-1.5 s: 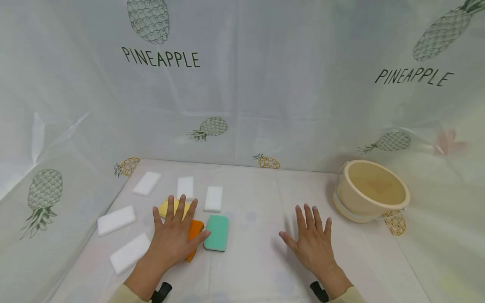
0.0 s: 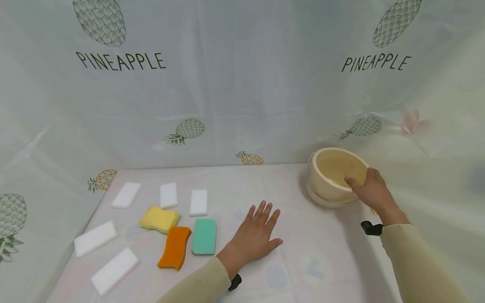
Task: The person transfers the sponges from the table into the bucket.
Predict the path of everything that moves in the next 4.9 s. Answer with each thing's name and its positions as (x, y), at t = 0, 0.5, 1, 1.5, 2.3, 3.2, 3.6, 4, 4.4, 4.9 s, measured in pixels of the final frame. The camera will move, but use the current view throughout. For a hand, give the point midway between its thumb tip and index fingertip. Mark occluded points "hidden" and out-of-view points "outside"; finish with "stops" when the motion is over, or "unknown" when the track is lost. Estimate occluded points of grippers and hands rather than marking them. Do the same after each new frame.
beige plastic bucket: (337, 177) (312, 182) (288, 192) (259, 206) (250, 209) (251, 212) (248, 214) stops
left hand: (282, 229) (279, 218) (269, 204) (242, 205) (231, 208) unknown
right hand: (366, 173) (337, 176) (311, 182) (279, 190) (277, 195) (277, 202) stops

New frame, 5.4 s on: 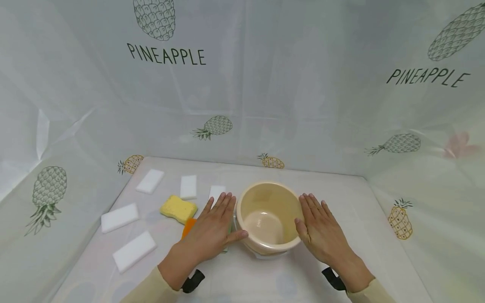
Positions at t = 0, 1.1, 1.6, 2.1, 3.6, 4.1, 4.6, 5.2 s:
white rectangular sponge: (134, 251) (134, 251) (134, 249) (141, 229) (238, 184) (271, 198) (273, 204) (272, 208)
left hand: (239, 217) (121, 260) (120, 259) (128, 235) (229, 186) (261, 200) (267, 206) (264, 211)

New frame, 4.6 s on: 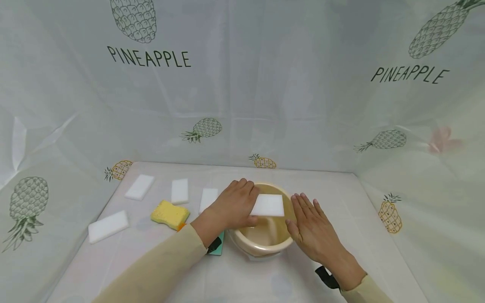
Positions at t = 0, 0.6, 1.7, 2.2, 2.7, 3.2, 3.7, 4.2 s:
white rectangular sponge: (264, 205) (263, 209) (255, 224) stops
left hand: (258, 208) (256, 213) (250, 202) (190, 197) (115, 212) (94, 227) (94, 232) (98, 223)

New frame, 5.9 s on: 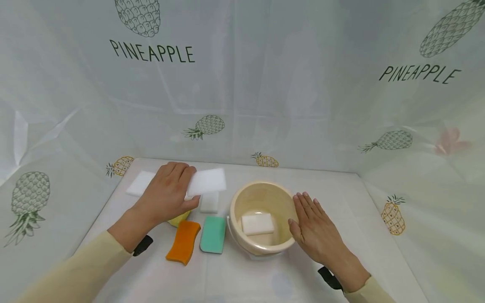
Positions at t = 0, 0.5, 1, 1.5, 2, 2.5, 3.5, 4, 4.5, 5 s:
white rectangular sponge: (204, 182) (228, 184) (262, 202) (266, 207) (266, 209) (256, 221) stops
left hand: (192, 185) (219, 186) (251, 205) (257, 209) (256, 213) (255, 213) (227, 187) (168, 180) (130, 181) (136, 190)

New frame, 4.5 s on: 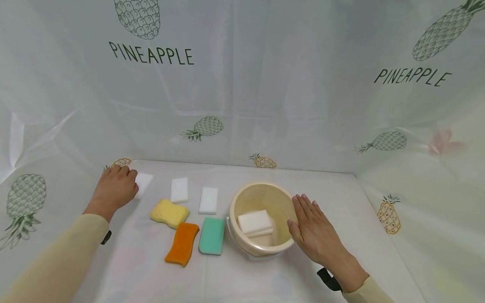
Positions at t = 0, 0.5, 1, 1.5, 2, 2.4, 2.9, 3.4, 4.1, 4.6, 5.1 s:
white rectangular sponge: (142, 183) (142, 183) (142, 184) (145, 182) (148, 177) (154, 176) (163, 174) (195, 174) (242, 187) (266, 201) (266, 205)
left hand: (128, 183) (134, 192) (129, 198) (130, 193) (131, 187) (138, 182) (149, 178) (182, 177) (231, 189) (253, 204) (253, 209)

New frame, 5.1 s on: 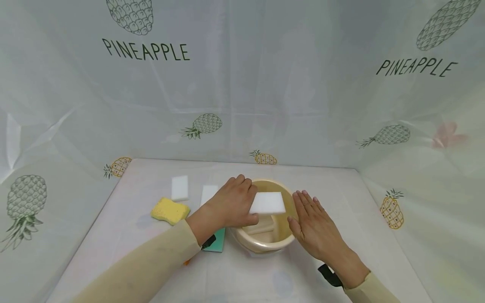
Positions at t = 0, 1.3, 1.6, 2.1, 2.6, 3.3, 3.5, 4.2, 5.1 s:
white rectangular sponge: (266, 203) (258, 214) stops
white rectangular sponge: (180, 188) (180, 188) (180, 188) (180, 188) (180, 188) (180, 188) (186, 182) (179, 185) (168, 184)
yellow wavy sponge: (170, 211) (170, 211) (170, 211) (170, 211) (170, 211) (170, 211) (170, 211) (179, 217) (173, 214)
left hand: (253, 207) (249, 207) (249, 202) (216, 183) (188, 189) (185, 194) (183, 193) (171, 193) (154, 198)

